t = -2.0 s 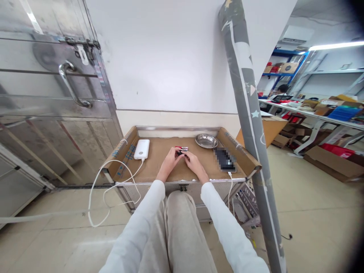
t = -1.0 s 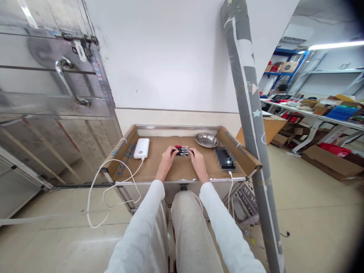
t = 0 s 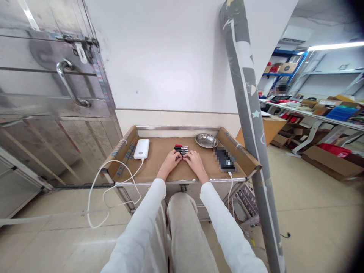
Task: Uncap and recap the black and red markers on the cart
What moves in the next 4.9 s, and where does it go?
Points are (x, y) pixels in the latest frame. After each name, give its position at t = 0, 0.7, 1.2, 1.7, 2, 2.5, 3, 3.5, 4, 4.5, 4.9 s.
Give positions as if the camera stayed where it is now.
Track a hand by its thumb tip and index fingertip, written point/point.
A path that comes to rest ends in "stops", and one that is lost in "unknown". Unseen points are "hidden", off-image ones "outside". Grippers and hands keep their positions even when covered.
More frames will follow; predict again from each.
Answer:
left hand: (181, 158)/(182, 159) (166, 154)/(166, 152) (166, 155)/(166, 151) (166, 156)/(167, 152) (177, 157)/(180, 157) (179, 157)/(180, 158) (180, 157)/(181, 157) (180, 156)/(182, 157) (180, 159)/(183, 154) (180, 156)/(180, 155) (174, 153)/(175, 152)
right hand: (184, 157)/(184, 158) (193, 156)/(192, 151) (192, 156)/(192, 152) (193, 156)/(191, 154) (189, 156)/(186, 156) (187, 157)/(185, 156) (186, 156)/(184, 155) (185, 156)/(182, 156) (187, 154)/(185, 153) (190, 154)/(189, 153) (187, 157)/(184, 145)

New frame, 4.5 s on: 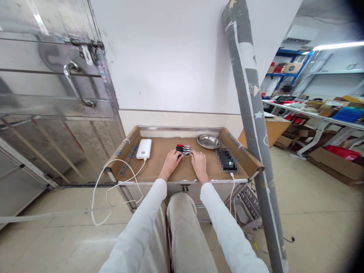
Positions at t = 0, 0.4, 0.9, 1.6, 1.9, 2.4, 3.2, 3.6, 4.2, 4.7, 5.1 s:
black marker: (183, 153) (179, 152) (167, 151) stops
black marker: (183, 153) (183, 153) (183, 153) (183, 150) (184, 151) (183, 153) (166, 152) stops
left hand: (182, 156)/(182, 155) (176, 153)/(177, 153) (168, 151)/(172, 149) (181, 154)/(185, 154) (183, 156)/(186, 151) (182, 154)/(182, 154) (175, 153)/(178, 151) (180, 151)/(181, 152) stops
right hand: (192, 154)/(191, 154) (189, 157)/(186, 146) (188, 155)/(186, 155) (184, 155)/(183, 155) (191, 151)/(190, 151) (187, 154)/(185, 151) (185, 154)/(181, 150) (187, 151)/(186, 150) (188, 152)/(187, 152) (188, 152)/(186, 153) (187, 152)/(184, 152)

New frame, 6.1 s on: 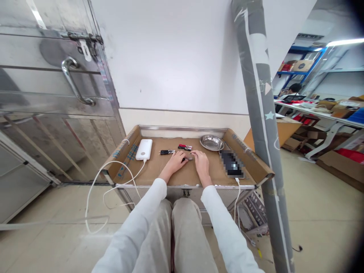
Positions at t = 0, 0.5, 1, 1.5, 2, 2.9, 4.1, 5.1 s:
black marker: (188, 157) (183, 154) (168, 153) stops
black marker: (185, 149) (185, 149) (185, 149) (186, 149) (186, 149) (185, 157) (165, 156) (165, 156)
left hand: (188, 160)/(187, 158) (184, 155)/(184, 155) (169, 156)/(170, 154) (184, 155)/(183, 154) (185, 154)/(185, 154) (185, 159)/(183, 159) (172, 157)/(172, 153) (183, 153)/(184, 154)
right hand: (195, 153)/(191, 153) (190, 155)/(186, 150) (186, 153)/(183, 149) (191, 153)/(189, 150) (190, 154)/(189, 154) (193, 155)/(192, 154) (180, 151)/(178, 149) (191, 152)/(190, 151)

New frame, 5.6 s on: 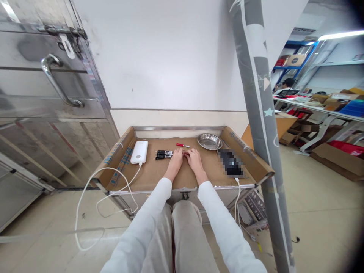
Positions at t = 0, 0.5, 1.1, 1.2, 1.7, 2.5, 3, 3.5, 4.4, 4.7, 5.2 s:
red marker: (183, 146) (183, 145) (180, 154) (177, 155) (163, 161) (164, 162) (165, 161) (176, 161) (183, 149) stops
left hand: (182, 154)/(185, 153) (187, 151)/(189, 147) (182, 157)/(182, 155) (179, 156)/(180, 154) (178, 162)/(181, 162) (173, 161)/(175, 160) (166, 164)/(168, 162) (171, 162)/(171, 161) (177, 145)/(179, 144) (177, 153)/(181, 152) (182, 155)/(182, 155)
right hand: (187, 154)/(185, 155) (192, 152)/(191, 152) (188, 157)/(185, 154) (185, 160)/(179, 152) (187, 164)/(186, 157) (189, 166)/(187, 160) (189, 166)/(187, 160) (183, 157)/(180, 156) (187, 150)/(186, 149) (183, 157)/(180, 156) (188, 155)/(186, 155)

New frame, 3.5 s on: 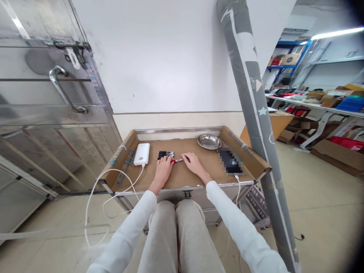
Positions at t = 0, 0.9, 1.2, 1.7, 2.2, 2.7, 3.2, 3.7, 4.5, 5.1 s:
red marker: (177, 161) (183, 149) stops
black marker: (160, 159) (160, 159) (160, 159) (160, 159) (166, 157) (182, 158) (183, 154) (183, 156) (184, 158) (183, 155)
left hand: (173, 162)/(173, 161) (178, 146)/(179, 145) (178, 154)/(182, 152) (183, 156)/(182, 156) (169, 160)/(168, 157) (184, 160)/(187, 155) (181, 155)/(181, 150) (180, 156)/(182, 154) (184, 161)/(184, 160) (181, 157)/(180, 159)
right hand: (184, 157)/(181, 157) (187, 151)/(186, 150) (184, 158)/(181, 156) (188, 155)/(187, 155) (187, 157)/(184, 156) (188, 151)/(184, 153) (189, 153)/(186, 154) (190, 153)/(191, 152) (188, 161)/(184, 160) (191, 158)/(187, 158)

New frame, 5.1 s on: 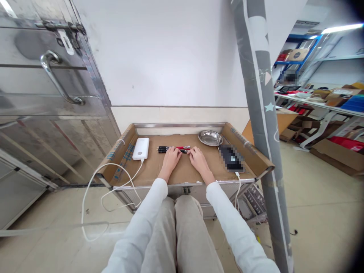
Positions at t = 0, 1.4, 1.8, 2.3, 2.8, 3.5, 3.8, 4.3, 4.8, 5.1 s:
black marker: (163, 152) (183, 151) (182, 150) (181, 150) (184, 152) stops
left hand: (181, 152)/(180, 154) (184, 153)/(182, 148) (177, 149)/(177, 145) (176, 149)/(177, 146) (177, 154)/(184, 152) (182, 159)/(185, 158) (180, 156)/(183, 155) (179, 156)/(180, 155) (179, 153)/(178, 154) (167, 153)/(168, 148)

